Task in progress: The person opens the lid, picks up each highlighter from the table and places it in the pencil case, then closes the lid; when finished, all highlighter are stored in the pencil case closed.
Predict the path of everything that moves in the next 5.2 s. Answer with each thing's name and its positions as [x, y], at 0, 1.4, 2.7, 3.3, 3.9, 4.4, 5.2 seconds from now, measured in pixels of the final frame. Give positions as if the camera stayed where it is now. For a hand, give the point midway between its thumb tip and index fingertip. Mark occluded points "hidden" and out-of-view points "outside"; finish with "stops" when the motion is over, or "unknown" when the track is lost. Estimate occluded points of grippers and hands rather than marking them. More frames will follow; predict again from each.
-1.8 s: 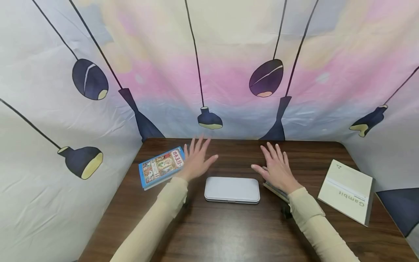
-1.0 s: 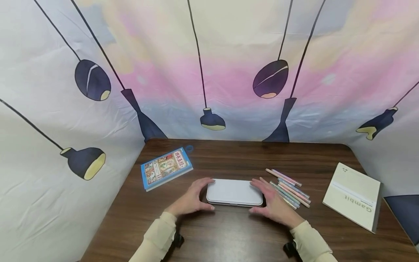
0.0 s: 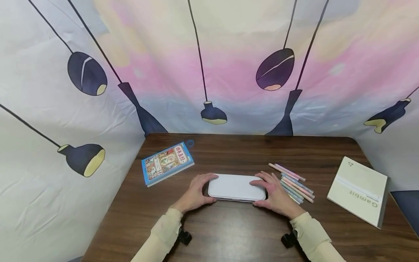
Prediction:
right hand: [247, 195] [247, 193] [251, 167] [256, 179] [255, 179] [255, 180] [290, 189]

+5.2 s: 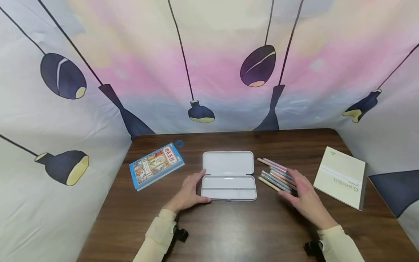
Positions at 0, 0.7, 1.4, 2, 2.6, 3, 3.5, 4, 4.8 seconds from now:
yellow highlighter: [270, 184] [270, 184] [270, 184] [271, 187] [269, 184] [254, 182] [233, 184] [221, 192] [220, 196]
right hand: [278, 181] [285, 197] [279, 197] [276, 195] [276, 191] [261, 188] [238, 188] [226, 193] [225, 194]

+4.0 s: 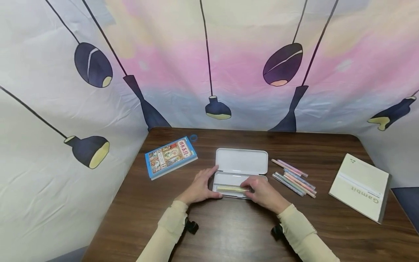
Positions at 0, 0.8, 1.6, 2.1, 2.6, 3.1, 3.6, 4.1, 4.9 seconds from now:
lavender-gray highlighter: [287, 186] [287, 186] [287, 186] [287, 186] [287, 186] [285, 184] [281, 181] [251, 185] [232, 188]
right hand: [238, 191] [237, 191] [276, 186] [297, 194] [292, 195] [291, 192] [286, 187] [257, 186] [238, 189]

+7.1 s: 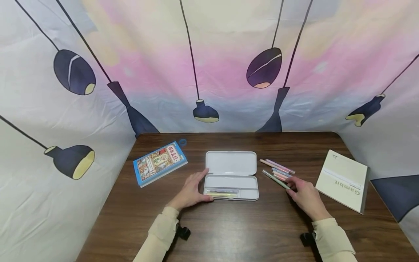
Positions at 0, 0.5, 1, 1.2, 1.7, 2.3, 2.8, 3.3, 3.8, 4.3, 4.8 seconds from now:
green highlighter: [276, 180] [275, 179] [271, 174] [263, 178] [234, 186] [225, 191] stops
coral pink highlighter: [281, 177] [281, 177] [281, 177] [281, 177] [281, 177] [281, 177] [281, 177] [281, 177] [281, 177] [281, 177] [287, 184]
right hand: [283, 187] [282, 187] [279, 181] [269, 181] [239, 187] [232, 192] [232, 192] [233, 192] [256, 188] [293, 185] [294, 187]

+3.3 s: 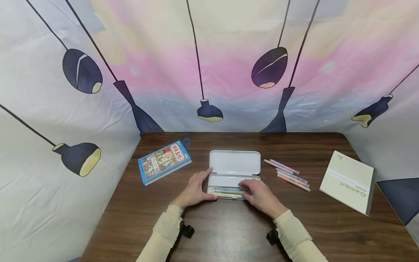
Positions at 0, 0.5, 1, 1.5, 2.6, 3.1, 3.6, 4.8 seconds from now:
coral pink highlighter: [293, 183] [293, 183] [293, 183] [292, 184] [274, 179] [236, 179] [227, 184] [227, 184]
right hand: [236, 191] [260, 188] [297, 185] [298, 188] [279, 182] [240, 179] [229, 182] [283, 175]

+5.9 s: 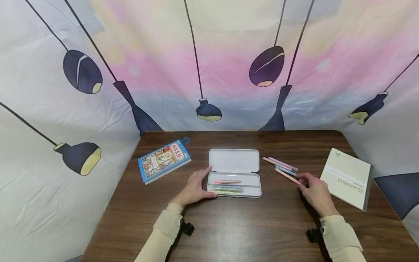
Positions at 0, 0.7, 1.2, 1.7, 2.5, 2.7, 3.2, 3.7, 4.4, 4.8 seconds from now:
peach highlighter: [289, 177] [279, 171] [245, 173] [224, 177] stops
right hand: [294, 182] [285, 176] [250, 174] [228, 176] [233, 176] [247, 174] [292, 173] [295, 177] stops

